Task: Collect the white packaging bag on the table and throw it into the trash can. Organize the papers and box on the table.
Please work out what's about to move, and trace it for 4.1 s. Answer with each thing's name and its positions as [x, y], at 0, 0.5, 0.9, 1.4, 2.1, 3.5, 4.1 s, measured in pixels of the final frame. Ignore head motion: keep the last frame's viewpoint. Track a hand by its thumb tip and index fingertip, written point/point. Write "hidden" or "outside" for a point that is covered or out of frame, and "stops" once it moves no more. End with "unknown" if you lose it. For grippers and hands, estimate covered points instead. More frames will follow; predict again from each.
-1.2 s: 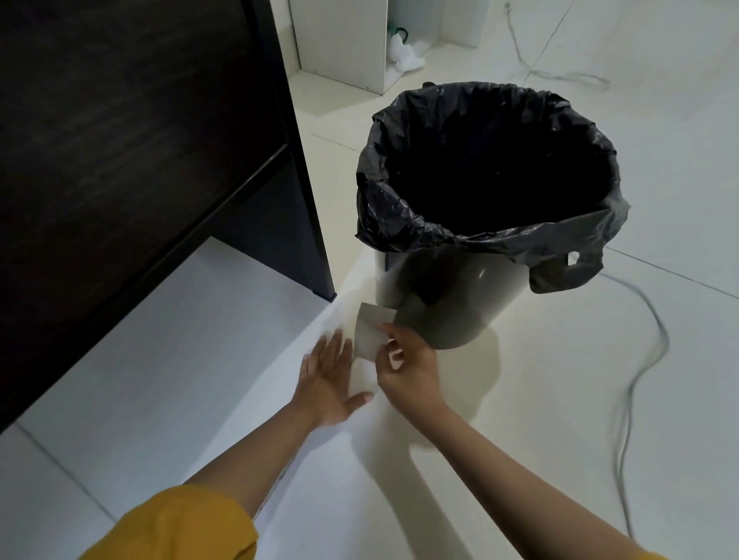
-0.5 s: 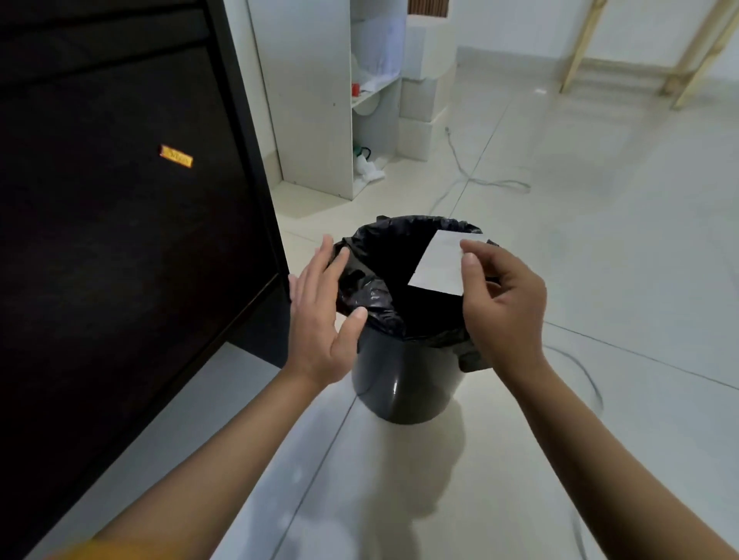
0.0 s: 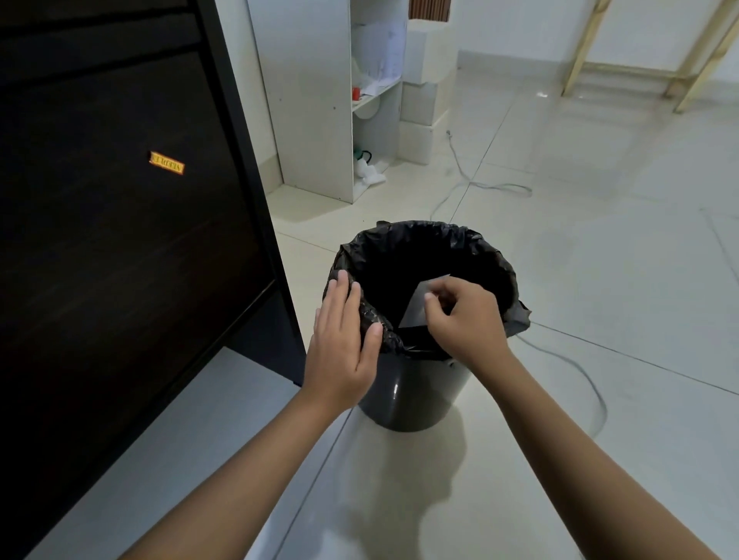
small white packaging bag: [420, 305] [413, 325] hidden hidden hidden hidden hidden
right hand: [430, 293]/[422, 291] [428, 268]/[437, 255] outside unknown

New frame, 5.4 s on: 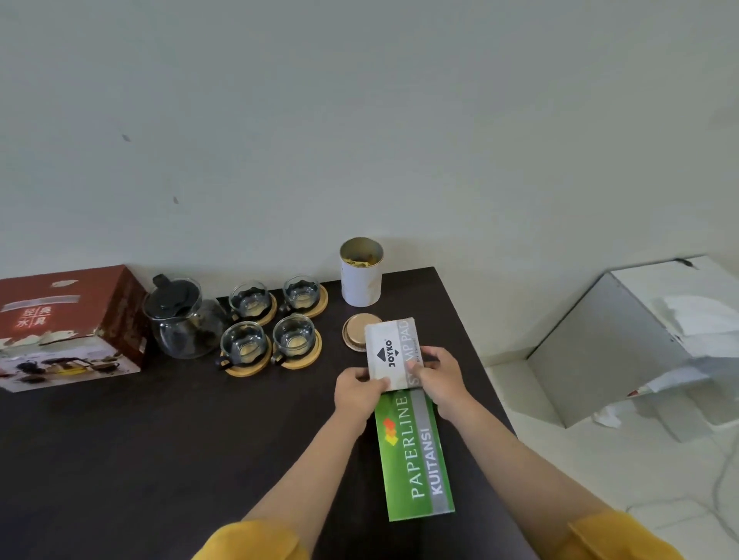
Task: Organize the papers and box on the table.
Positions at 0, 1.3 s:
green Paperline receipt book: [409, 427] [434, 330]
white Joyko stamp pad box: [394, 353] [416, 279]
left hand: [387, 382]/[375, 374] [410, 299]/[413, 298]
right hand: [409, 364]/[417, 353] [428, 288]/[429, 290]

